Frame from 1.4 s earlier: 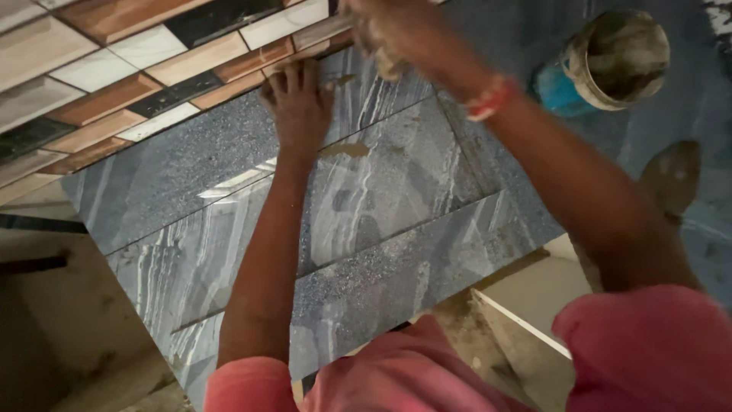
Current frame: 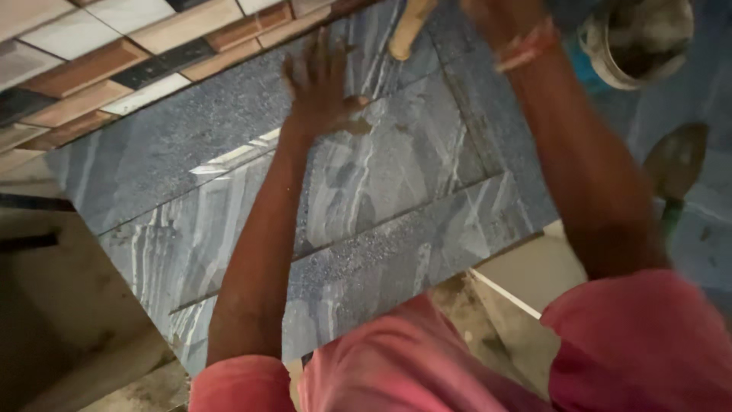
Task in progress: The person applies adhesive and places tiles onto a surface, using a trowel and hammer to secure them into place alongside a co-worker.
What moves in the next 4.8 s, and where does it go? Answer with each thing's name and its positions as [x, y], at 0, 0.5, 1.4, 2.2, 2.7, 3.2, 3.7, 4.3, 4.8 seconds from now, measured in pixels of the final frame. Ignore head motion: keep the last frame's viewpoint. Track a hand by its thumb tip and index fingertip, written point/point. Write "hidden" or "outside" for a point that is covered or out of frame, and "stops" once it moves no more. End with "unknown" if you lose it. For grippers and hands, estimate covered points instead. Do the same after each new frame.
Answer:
wooden-handled hammer: hidden hidden [148, 177] [472, 366] outside outside [659, 179] [605, 146] [588, 143]
left hand: [369, 105]/[342, 47] [370, 99]/[342, 41] [181, 245]/[124, 229] [145, 259]/[105, 238] [442, 240]/[443, 203] [461, 170]/[467, 137] [457, 121]/[452, 70] [469, 127]/[456, 70] [466, 124]/[454, 72]

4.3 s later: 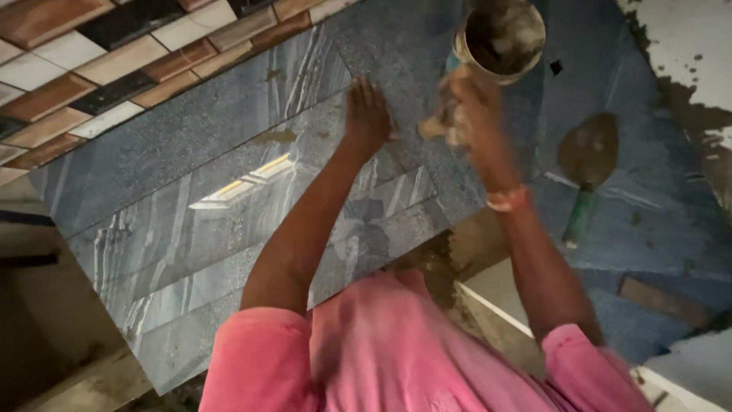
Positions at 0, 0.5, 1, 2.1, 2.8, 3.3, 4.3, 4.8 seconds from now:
wooden-handled hammer: [444, 124] [434, 123] [437, 128] [396, 80] [342, 128] outside outside outside
left hand: [394, 133]/[372, 83] [391, 130]/[371, 85] [375, 152]/[370, 116] [369, 125]/[359, 97] [150, 287]/[122, 282] [133, 339]/[116, 332] [136, 350]/[121, 341] [136, 342]/[135, 336]
right hand: [467, 67]/[450, 80] [456, 67]/[443, 82] [457, 80]/[442, 94] [411, 24]/[405, 33] [359, 78]/[358, 106] outside outside [54, 408]/[70, 408]

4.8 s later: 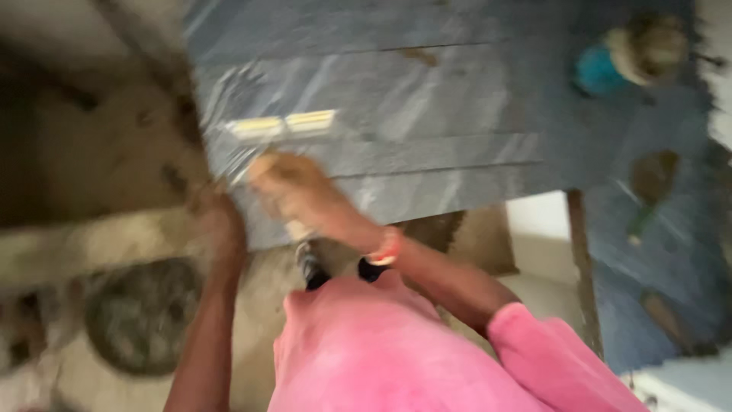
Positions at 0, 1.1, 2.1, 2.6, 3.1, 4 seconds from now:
wooden-handled hammer: [286, 206] [400, 232] [311, 179] [295, 209] [297, 211] [273, 197]
long grey tile strip: [383, 158] [380, 118] [371, 35] stops
left hand: [223, 193]/[219, 189] [325, 142]/[308, 101] [240, 166]/[207, 142] [239, 168]/[220, 157] [233, 173]/[214, 162] [236, 170]/[214, 162]
right hand: [263, 173]/[260, 186] [417, 196]/[394, 216] [330, 140]/[317, 155] [274, 167]/[270, 189] [275, 170]/[273, 192] [268, 160]/[264, 174]

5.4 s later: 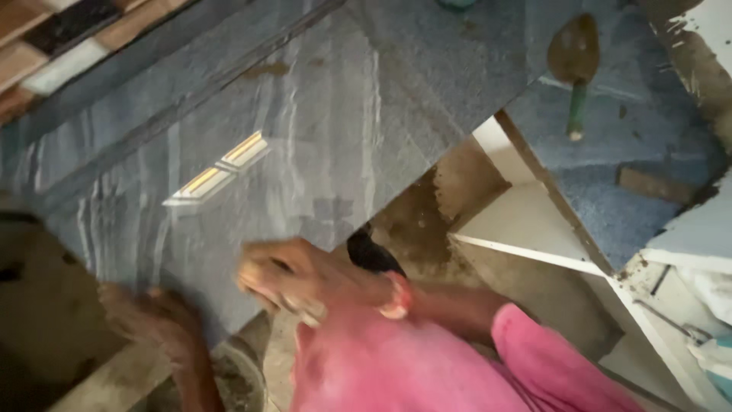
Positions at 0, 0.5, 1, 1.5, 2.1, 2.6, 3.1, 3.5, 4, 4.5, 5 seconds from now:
wooden-handled hammer: [286, 295] [460, 156] [463, 117] [451, 105] [439, 107] [458, 142] [506, 241] [539, 234] [519, 256] [627, 157] [612, 150]
left hand: [184, 272]/[159, 261] [414, 102]/[414, 74] [438, 149]/[454, 128] [369, 47]/[356, 18] [365, 32]/[356, 9] [450, 122]/[445, 80] [460, 151]/[465, 114] [449, 164]/[456, 142] [461, 153]/[471, 123] [452, 164]/[458, 134] [455, 162]/[460, 141]
right hand: [258, 270]/[256, 288] [495, 161]/[470, 183] [499, 143]/[487, 162] [495, 128]/[485, 145] [473, 135]/[467, 143] [489, 164]/[466, 184] [563, 256]/[529, 259] [590, 252]/[558, 250] [561, 281]/[562, 271] [644, 186]/[642, 184] [617, 153]/[617, 149]

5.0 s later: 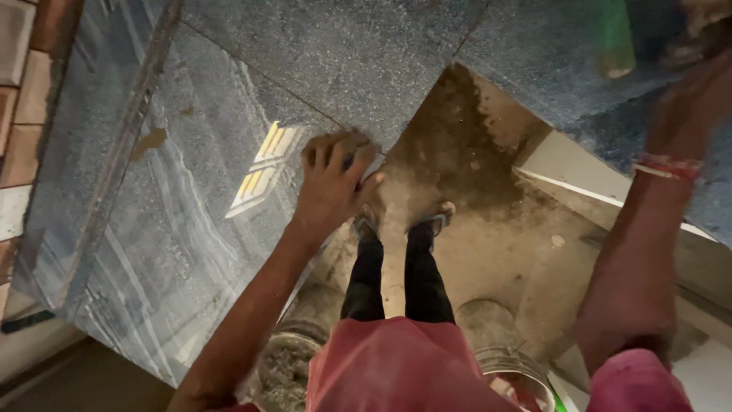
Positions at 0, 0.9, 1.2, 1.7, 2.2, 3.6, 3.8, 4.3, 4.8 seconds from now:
wooden-handled hammer: [700, 29] outside outside stops
short grey tile offcut: outside outside outside outside outside [505, 182] [466, 157] [461, 161] [435, 135]
left hand: [379, 178]/[373, 150] [388, 165]/[379, 144] [389, 163]/[378, 145] [390, 155]/[378, 139] [389, 162]/[377, 120] [356, 170]/[355, 124] [340, 186]/[349, 149] [341, 192]/[353, 157] [340, 191]/[352, 156]
right hand: [711, 33]/[712, 23] outside outside [646, 74]/[692, 17] [605, 15]/[614, 3] [607, 205]/[585, 198] [545, 177]/[531, 177] [509, 172]/[499, 165] [487, 167]/[484, 149]

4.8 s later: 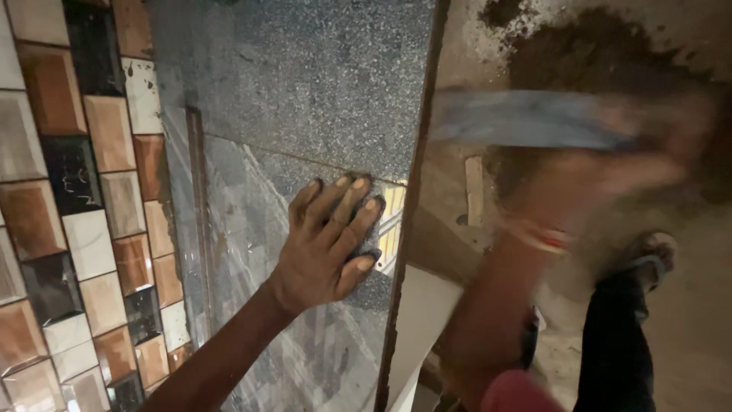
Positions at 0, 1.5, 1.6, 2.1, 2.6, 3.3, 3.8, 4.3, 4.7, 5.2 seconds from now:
short grey tile offcut: [538, 119] [539, 111] [535, 104] [625, 235] outside [617, 316] [576, 166] [550, 135] [556, 140] [572, 117]
left hand: [366, 256]/[371, 202] [371, 235]/[352, 171] [371, 235]/[351, 171] [409, 108]/[395, 28] [429, 14]/outside outside [461, 14]/outside [470, 8]/outside [473, 6]/outside [467, 5]/outside
right hand: [657, 127]/[633, 99] [683, 110]/[661, 101] [659, 91]/[628, 95] [729, 200]/[701, 218] outside [648, 328]/[604, 273] [588, 172]/[576, 177] [548, 118]/[559, 145] [559, 146]/[571, 150] [571, 99]/[581, 131]

